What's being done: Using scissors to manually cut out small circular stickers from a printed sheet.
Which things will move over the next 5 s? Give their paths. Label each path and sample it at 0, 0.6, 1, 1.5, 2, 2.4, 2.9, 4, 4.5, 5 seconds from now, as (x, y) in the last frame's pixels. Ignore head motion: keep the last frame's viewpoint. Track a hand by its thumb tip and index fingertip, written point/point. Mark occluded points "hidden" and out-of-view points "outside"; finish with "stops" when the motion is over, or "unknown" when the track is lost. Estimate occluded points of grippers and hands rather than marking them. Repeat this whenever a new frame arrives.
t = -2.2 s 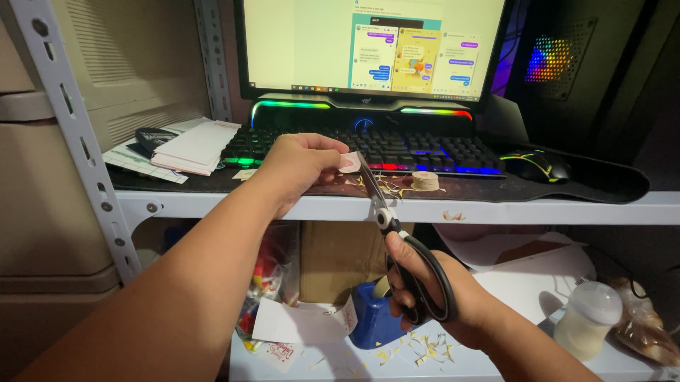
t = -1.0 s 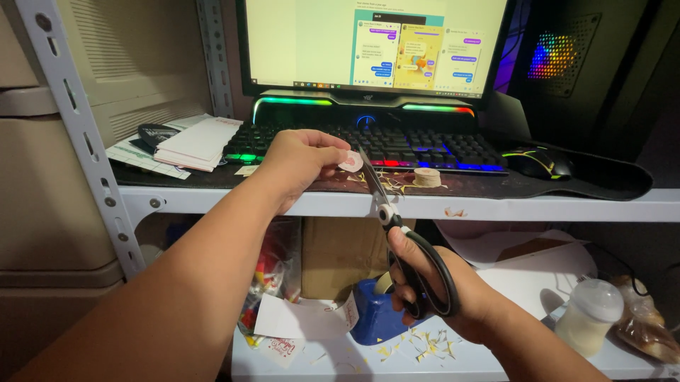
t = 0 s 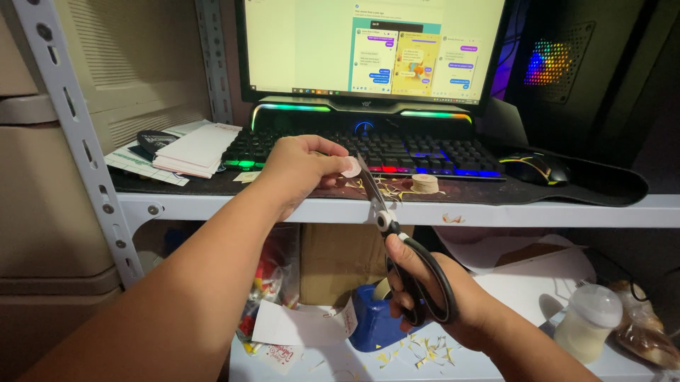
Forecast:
small white sticker with red print: (352, 167) (352, 167) (350, 165) (350, 167) (340, 156) (417, 166) hidden (427, 180) stops
left hand: (351, 164)/(347, 159) (353, 165)/(348, 159) (348, 162)/(348, 156) (348, 162)/(349, 157) (339, 157)/(340, 144) (412, 167)/(420, 161) (441, 195)/(450, 181) (264, 179)/(232, 175) (264, 178)/(242, 178) (250, 177)/(239, 163)
right hand: (389, 236)/(407, 294) (387, 235)/(405, 292) (387, 236)/(406, 291) (387, 238)/(407, 292) (381, 237)/(378, 298) (363, 248)/(379, 307) (367, 248)/(386, 306) (363, 253)/(389, 314) stops

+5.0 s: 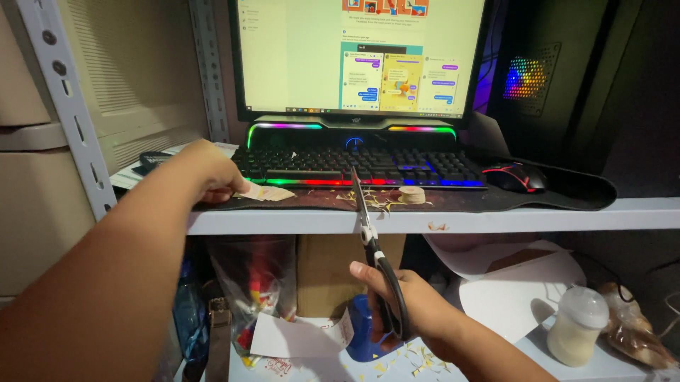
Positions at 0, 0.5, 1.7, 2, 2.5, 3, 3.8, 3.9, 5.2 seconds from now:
black and white scissors: (369, 239) (388, 218) (358, 219) stops
small white sticker with red print: (252, 191) (329, 160) (347, 184) (347, 185) (347, 184) (347, 184) (345, 182) stops
left hand: (245, 193)/(235, 179) (329, 165)/(328, 165) (348, 183)/(346, 183) (348, 184)/(348, 185) (348, 184)/(348, 184) (348, 184)/(346, 183) (347, 180)/(344, 181) stops
right hand: (351, 262)/(377, 316) (371, 232)/(384, 279) (360, 220)/(346, 279) (359, 220)/(346, 277) (358, 221)/(348, 278) (361, 220)/(351, 279) (361, 221)/(357, 279) stops

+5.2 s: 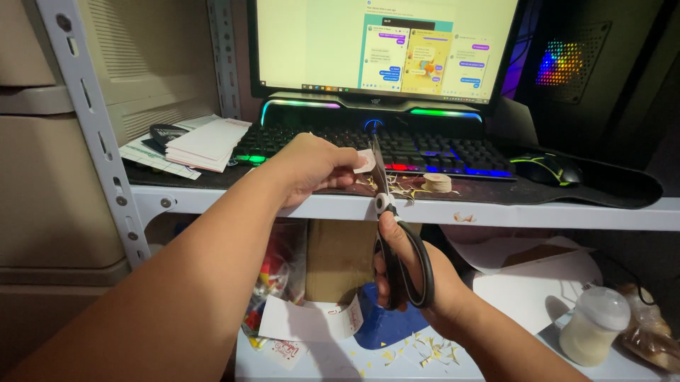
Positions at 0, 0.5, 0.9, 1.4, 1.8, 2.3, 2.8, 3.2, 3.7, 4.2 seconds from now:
left hand: (366, 162)/(362, 167) (363, 159)/(359, 164) (362, 157)/(359, 162) (355, 153)/(354, 160) (356, 151)/(349, 159) (365, 159)/(356, 165) (357, 157)/(358, 166) (358, 154)/(352, 162) (355, 148)/(344, 154) (358, 151)/(352, 161)

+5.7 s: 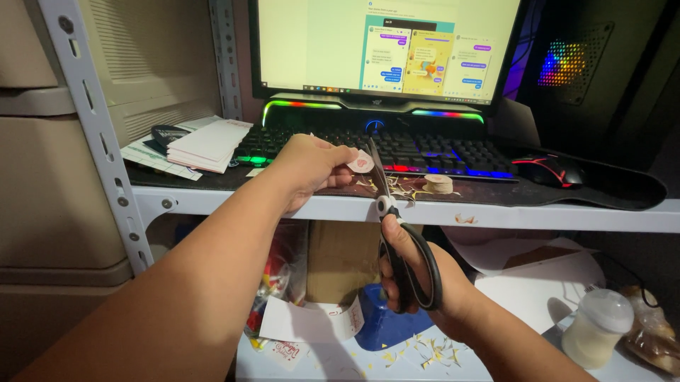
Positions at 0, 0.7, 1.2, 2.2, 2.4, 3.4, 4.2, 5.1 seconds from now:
left hand: (358, 149)/(350, 158) (363, 160)/(358, 168) (363, 166)/(359, 165) (364, 160)/(360, 168) (366, 160)/(360, 169) (371, 168)/(365, 174) (366, 165)/(360, 173) (361, 162)/(358, 170)

